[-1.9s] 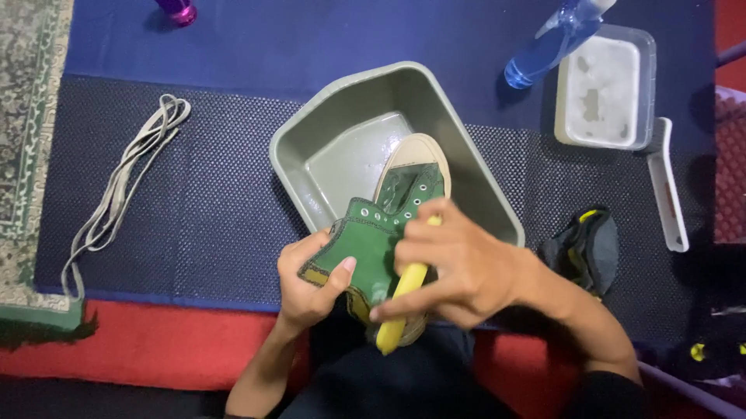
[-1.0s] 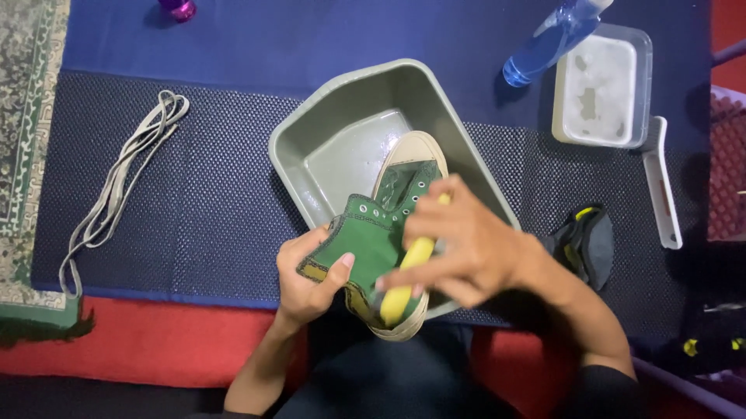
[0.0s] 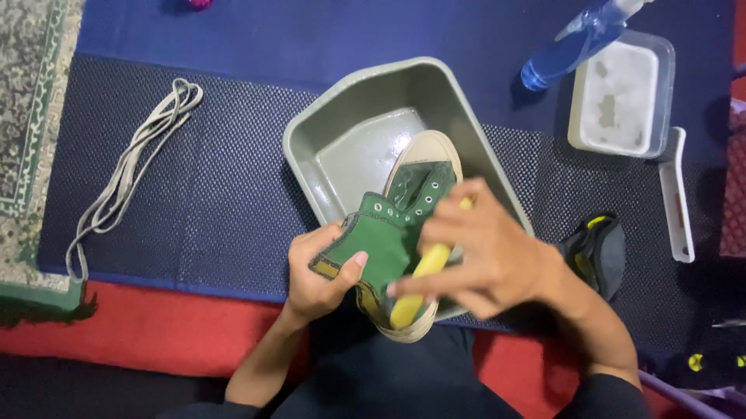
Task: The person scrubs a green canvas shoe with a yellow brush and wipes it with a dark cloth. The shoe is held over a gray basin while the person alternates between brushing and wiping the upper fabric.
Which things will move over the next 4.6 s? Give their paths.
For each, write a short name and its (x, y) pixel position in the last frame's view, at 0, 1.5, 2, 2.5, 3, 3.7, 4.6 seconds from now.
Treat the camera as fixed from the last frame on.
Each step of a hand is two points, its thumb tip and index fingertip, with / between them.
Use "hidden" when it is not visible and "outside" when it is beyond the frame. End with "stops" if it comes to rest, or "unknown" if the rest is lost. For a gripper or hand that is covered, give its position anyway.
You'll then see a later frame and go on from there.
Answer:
yellow brush: (431, 263) (440, 259) (440, 265) (446, 242) (437, 256) (439, 255) (448, 253)
left hand: (362, 253)/(347, 263) (368, 243)/(345, 268) (369, 242)/(349, 268) (369, 239)/(347, 266) (368, 238)/(368, 250) (371, 237)/(354, 266) (371, 234)/(359, 261)
right hand: (431, 287)/(386, 293) (446, 268)/(398, 285) (448, 286)/(394, 298) (449, 256)/(408, 267) (442, 277)/(394, 286) (440, 274)/(394, 284) (448, 264)/(406, 278)

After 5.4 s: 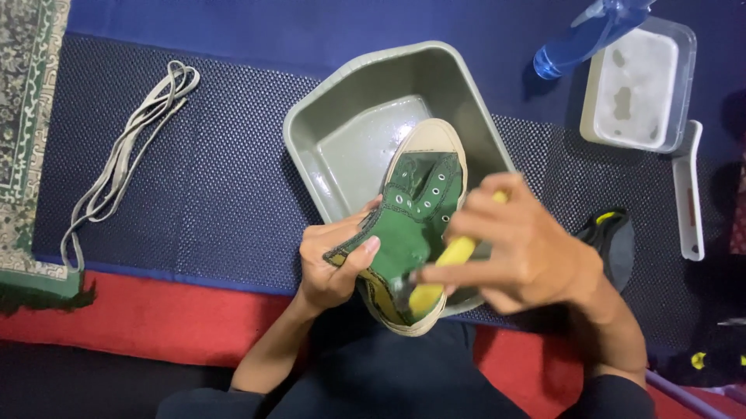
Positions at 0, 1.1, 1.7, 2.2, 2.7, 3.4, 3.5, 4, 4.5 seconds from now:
green canvas shoe: (408, 227) (406, 229) (407, 229) (408, 231) (411, 227) (421, 232) (422, 233) (425, 225) (416, 221)
yellow brush: (455, 255) (455, 241) (446, 262) (451, 241) (503, 231) (727, 139) (716, 151) outside (731, 124)
left hand: (373, 237)/(362, 261) (374, 239)/(363, 263) (374, 240)/(369, 260) (375, 241)/(370, 260) (374, 242)/(378, 250) (409, 250)/(388, 266) (400, 248)/(390, 259) (394, 249)/(382, 264) (380, 247)/(362, 267)
right hand: (462, 271)/(419, 277) (455, 250)/(420, 262) (450, 270)/(409, 285) (448, 246)/(415, 263) (500, 256)/(463, 249) (708, 158)/outside (730, 167)/outside outside (709, 143)/(736, 127)

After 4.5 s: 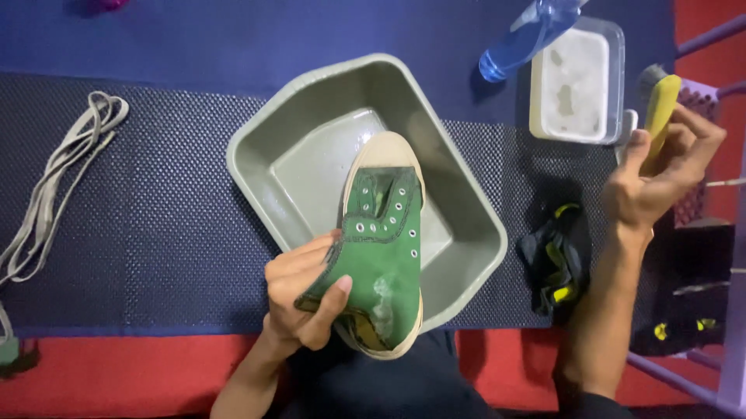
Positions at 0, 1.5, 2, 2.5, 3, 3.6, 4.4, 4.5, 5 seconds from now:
yellow brush: (659, 116) (549, 189) stops
dark cloth with yellow patch: (555, 256) (446, 280) (433, 273) (406, 281) (439, 274) (440, 264) (433, 306) (426, 318) (472, 338)
left hand: (344, 280)/(328, 302) (342, 285)/(332, 276) (348, 284)/(330, 296) (343, 285)/(326, 287) (340, 283)/(321, 300) (347, 285)/(349, 253) (348, 286)/(356, 273) stops
right hand: (643, 135)/(664, 119) (436, 306)/(417, 273) (430, 282)/(398, 274) (410, 291)/(380, 284) (428, 291)/(407, 273) (422, 285)/(406, 255) (429, 342)/(403, 316) (426, 349)/(391, 327) (476, 361)/(452, 333)

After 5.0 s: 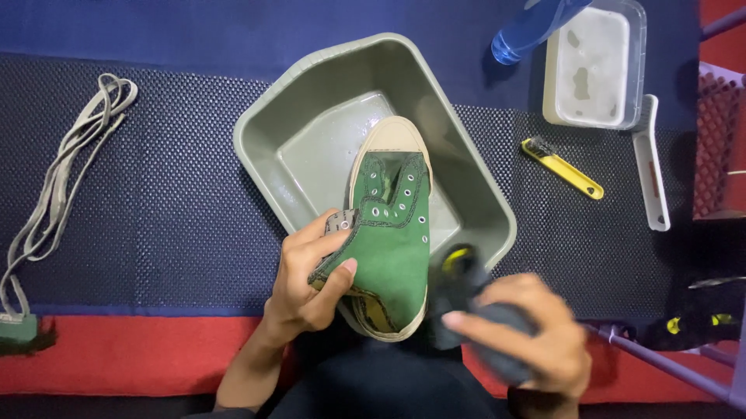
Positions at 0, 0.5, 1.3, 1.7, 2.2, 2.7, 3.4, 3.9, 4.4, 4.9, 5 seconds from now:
yellow brush: (563, 169) (563, 169) (502, 258) (445, 249) (438, 236) (428, 256) (429, 245) (426, 245) (422, 252) (431, 236) (426, 248)
dark cloth with yellow patch: (480, 317) (547, 222) stops
left hand: (353, 259)/(361, 253) (349, 259)/(355, 262) (380, 268)/(353, 263) (371, 261)/(349, 264) (370, 260)/(349, 264) (365, 267)/(346, 271) (365, 262)/(349, 262) (365, 261)/(349, 264) (367, 257)/(344, 267) stops
right hand: (483, 341)/(460, 313) (586, 253)/(611, 217) (522, 258)/(497, 250) (409, 324)/(430, 270) (401, 310)/(421, 259) (400, 332)/(416, 279) (408, 319)/(413, 269) (404, 320)/(416, 265) (405, 330)/(414, 270) (405, 312)/(418, 258) (403, 323)/(416, 267)

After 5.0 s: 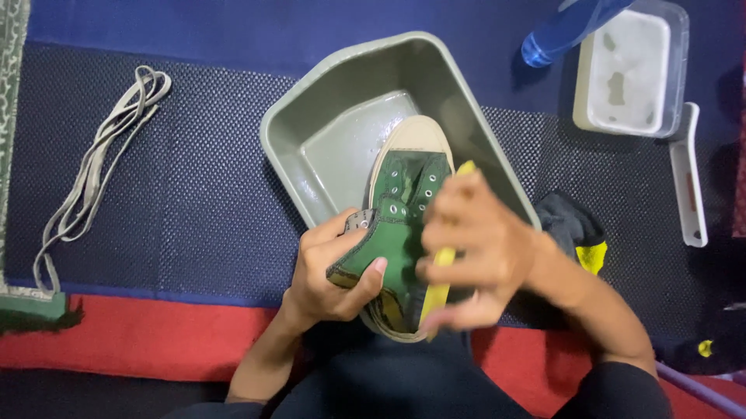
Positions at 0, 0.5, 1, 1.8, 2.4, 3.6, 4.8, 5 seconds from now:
yellow brush: (445, 251) (449, 236) (443, 258) (449, 239) (450, 229) (452, 237) (449, 249) (448, 255)
left hand: (383, 260)/(359, 269) (383, 260)/(360, 265) (382, 259)/(357, 264) (377, 260)/(381, 225) (377, 258)/(382, 233) stops
right hand: (418, 328)/(433, 272) (418, 320)/(432, 263) (421, 321)/(433, 269) (418, 316)/(437, 260) (421, 312)/(438, 257) (421, 321)/(441, 265) stops

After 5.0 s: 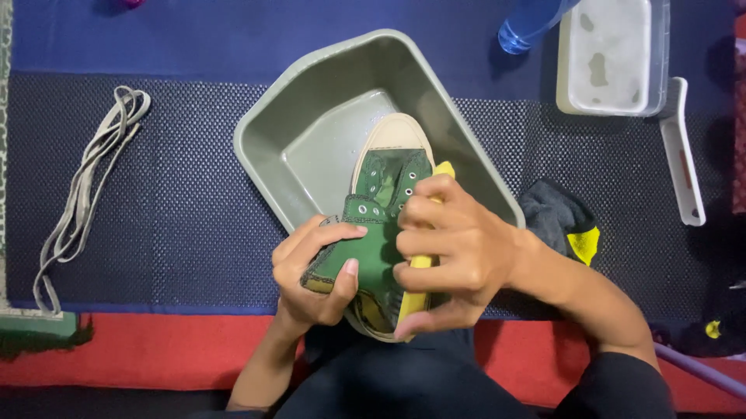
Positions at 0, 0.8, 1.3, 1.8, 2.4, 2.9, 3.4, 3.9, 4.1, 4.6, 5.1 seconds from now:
yellow brush: (422, 253) (422, 247) (424, 232) (424, 245) (423, 228) (424, 249) (426, 232) (426, 243) (425, 244) (427, 240) (430, 238)

